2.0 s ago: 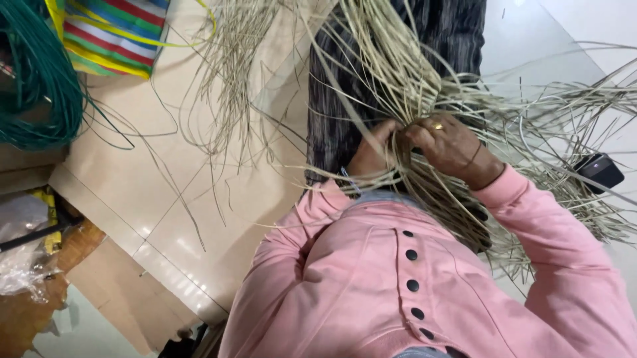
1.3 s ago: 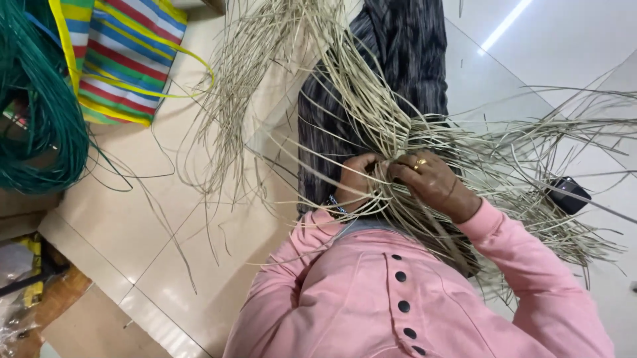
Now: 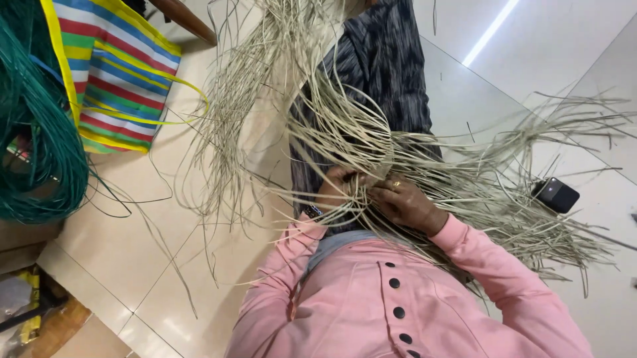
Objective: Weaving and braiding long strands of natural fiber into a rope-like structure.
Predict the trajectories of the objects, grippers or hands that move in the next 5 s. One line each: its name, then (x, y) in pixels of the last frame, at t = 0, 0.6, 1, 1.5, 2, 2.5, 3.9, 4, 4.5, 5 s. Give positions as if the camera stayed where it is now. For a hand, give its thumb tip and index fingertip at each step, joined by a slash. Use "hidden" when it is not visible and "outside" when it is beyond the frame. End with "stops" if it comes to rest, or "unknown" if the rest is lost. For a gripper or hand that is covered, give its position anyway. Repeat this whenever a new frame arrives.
partly braided bundle of dried grass fibers: (383, 171) (384, 159) (378, 158) (377, 161) (380, 167) (380, 168) (392, 167) (391, 171) (387, 181) (385, 165)
left hand: (357, 175)/(359, 175) (372, 169)/(366, 162) (370, 152)/(362, 155) (370, 161)/(364, 158) (379, 175)/(367, 172) (220, 67)/(227, 76) (381, 188)/(379, 179) (380, 187)/(379, 181) (384, 188)/(372, 197) (378, 172)/(373, 170)
right hand: (376, 199)/(370, 191) (355, 195)/(359, 187) (401, 235)/(396, 216) (569, 296)/(629, 307) (382, 197)/(390, 200) (374, 195)/(384, 205) unknown

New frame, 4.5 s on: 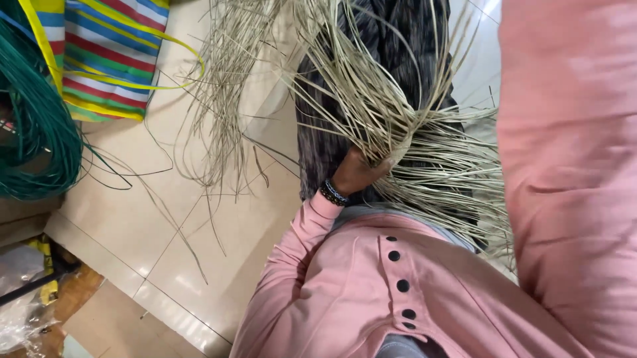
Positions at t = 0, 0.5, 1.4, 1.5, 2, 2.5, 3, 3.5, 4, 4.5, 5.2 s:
partly braided bundle of dried grass fibers: (400, 145) (398, 129) (393, 121) (393, 120) (395, 129) (399, 127) (397, 127) (389, 131) (394, 129) stops
left hand: (396, 153)/(383, 163) (389, 135)/(383, 134) (393, 136)/(385, 130) (395, 135)/(383, 129) (387, 129)/(375, 134) (396, 130)/(389, 127) (362, 173)/(365, 180) (371, 138)/(365, 145) (371, 141)/(375, 142) (374, 148)/(376, 145) (379, 151)/(382, 142)

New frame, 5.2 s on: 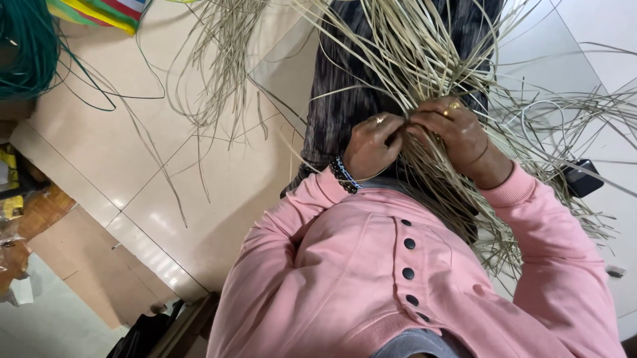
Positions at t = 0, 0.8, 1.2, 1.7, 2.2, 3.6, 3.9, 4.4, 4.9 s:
right hand: (411, 126)/(408, 119) (412, 118)/(409, 110) (412, 118)/(405, 112) (413, 127)/(406, 122) (416, 126)/(413, 125) (420, 122)/(411, 120) (411, 116)/(409, 109) (413, 114)/(406, 101) (414, 150)/(411, 148)

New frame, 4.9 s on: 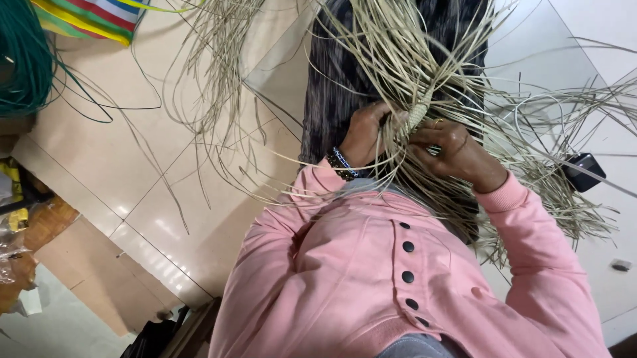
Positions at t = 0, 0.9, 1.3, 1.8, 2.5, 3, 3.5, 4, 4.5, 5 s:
left hand: (398, 122)/(401, 114) (413, 104)/(404, 124) (403, 108)/(407, 105) (408, 116)/(393, 113) (250, 2)/(266, 4) (394, 112)/(390, 139) (399, 107)/(406, 118) (405, 112)/(411, 120) (420, 120)/(408, 104) (421, 132)/(409, 116)
right hand: (413, 150)/(410, 147) (401, 168)/(402, 143) (496, 238)/(504, 223) (521, 185)/(525, 181) (395, 144)/(415, 162) (393, 144)/(408, 163) (400, 140)/(405, 150) (420, 113)/(424, 109) (417, 115)/(426, 116) (418, 119)/(423, 117)

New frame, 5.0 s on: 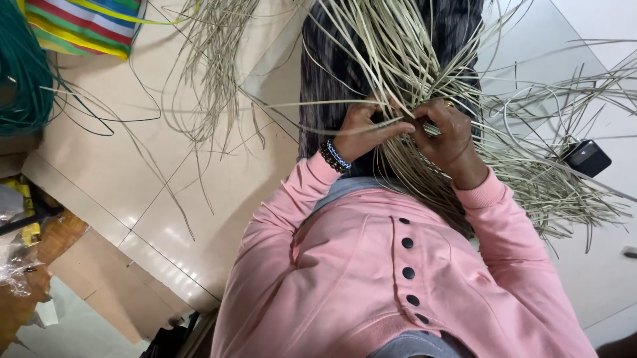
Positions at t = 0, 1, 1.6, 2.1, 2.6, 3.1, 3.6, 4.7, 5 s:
partly braided bundle of dried grass fibers: (417, 109) (421, 113) (416, 112) (407, 119) (407, 113) stops
left hand: (412, 128)/(400, 113) (419, 118)/(405, 112) (396, 174)/(401, 168) (385, 114)/(382, 124) (388, 121)/(390, 123) (384, 121)/(385, 116) (388, 123)/(393, 120) (387, 119)/(396, 121) (392, 121)/(398, 116)
right hand: (410, 116)/(414, 113) (285, 228)/(281, 211) (435, 111)/(422, 135) (416, 134)/(421, 157) (410, 124)/(400, 115) (404, 119)/(399, 116) (400, 128)/(398, 126) (404, 128)/(396, 128) (412, 116)/(403, 117)

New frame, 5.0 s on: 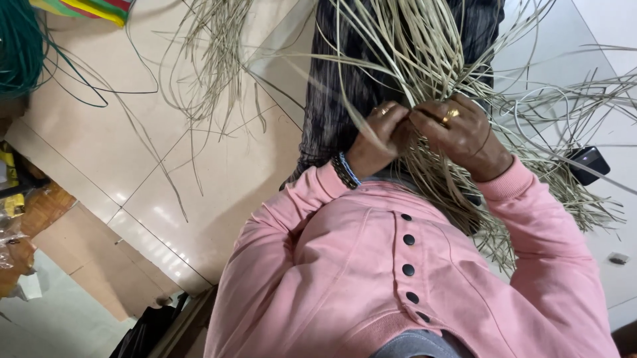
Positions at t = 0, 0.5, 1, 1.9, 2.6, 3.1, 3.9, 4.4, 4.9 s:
left hand: (404, 119)/(411, 114) (405, 115)/(410, 111) (402, 123)/(409, 116) (406, 117)/(410, 114) (399, 120)/(408, 113) (407, 125)/(410, 112) (408, 127)/(411, 112) (411, 114)/(413, 105) (405, 103)/(403, 106)
right hand: (425, 115)/(416, 116) (416, 129)/(413, 126) (414, 118)/(415, 113) (417, 131)/(416, 133) (418, 131)/(415, 133) (416, 118)/(412, 114) (416, 115)/(416, 112) (423, 133)/(419, 121) (407, 156)/(409, 120)

